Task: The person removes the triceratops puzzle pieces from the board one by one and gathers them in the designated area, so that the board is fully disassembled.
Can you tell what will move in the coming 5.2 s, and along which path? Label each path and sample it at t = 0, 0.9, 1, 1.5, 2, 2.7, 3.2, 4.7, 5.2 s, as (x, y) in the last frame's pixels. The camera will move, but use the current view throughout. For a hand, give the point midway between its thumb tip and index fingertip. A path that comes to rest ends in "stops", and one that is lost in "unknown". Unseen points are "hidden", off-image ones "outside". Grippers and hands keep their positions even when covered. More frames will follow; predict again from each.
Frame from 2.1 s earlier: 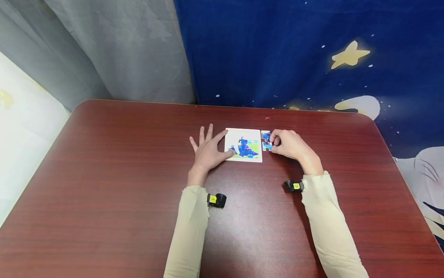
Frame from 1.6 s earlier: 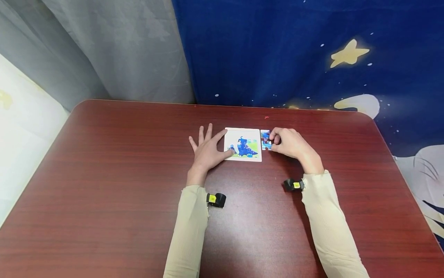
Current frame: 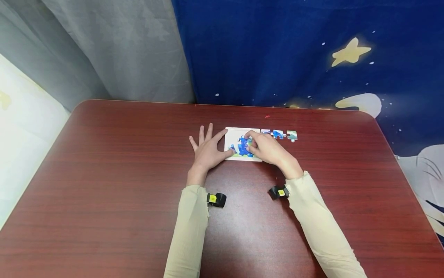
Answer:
dark blue puzzle piece: (243, 144) (244, 142) (244, 142) (244, 142) (259, 130) (282, 144) stops
right hand: (242, 143) (242, 143) (242, 143) (242, 143) (259, 132) (283, 144) stops

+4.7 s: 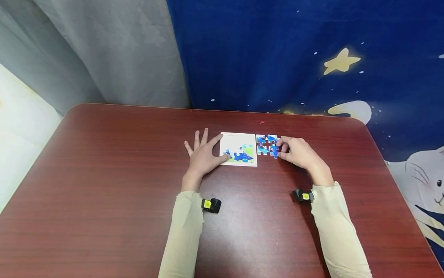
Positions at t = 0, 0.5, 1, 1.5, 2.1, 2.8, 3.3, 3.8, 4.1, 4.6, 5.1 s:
pale green and white puzzle piece: (248, 150) (248, 150) (248, 150) (248, 149) (248, 149) (248, 147) (284, 138) (291, 149) (290, 149) stops
right hand: (275, 150) (275, 150) (261, 148) (246, 150) (246, 150) (248, 147) (283, 139) (292, 149) (290, 150) stops

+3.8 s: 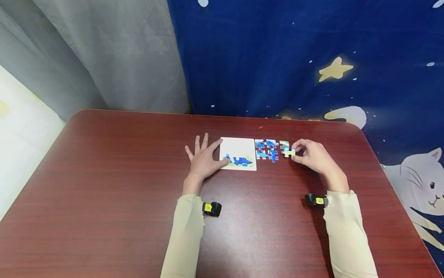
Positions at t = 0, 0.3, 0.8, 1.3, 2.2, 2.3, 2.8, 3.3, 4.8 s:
blue and green corner puzzle piece: (228, 161) (228, 161) (228, 161) (228, 161) (228, 161) (228, 161) (228, 161) (229, 159) (257, 150)
right hand: (290, 153) (288, 154) (287, 156) (286, 156) (242, 158) (234, 160) (226, 162) (227, 161) (254, 154)

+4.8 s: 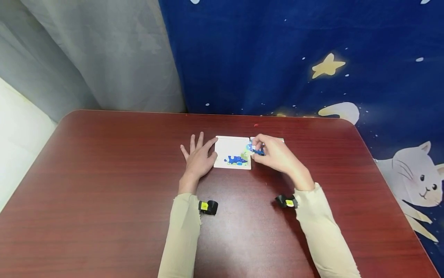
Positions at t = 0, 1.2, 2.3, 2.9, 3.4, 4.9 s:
blue and green corner puzzle piece: (253, 148) (258, 163) stops
right hand: (249, 151) (258, 165) (249, 160) (233, 162) stops

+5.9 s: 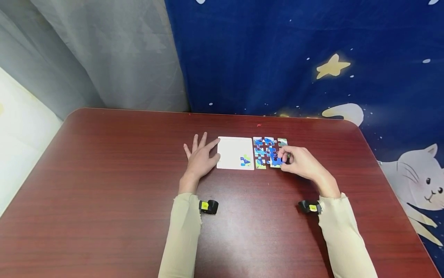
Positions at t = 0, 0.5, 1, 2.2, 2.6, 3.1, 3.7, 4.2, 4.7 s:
right hand: (278, 163) (276, 165) (276, 165) (275, 164) (275, 164) (271, 160) (242, 163) stops

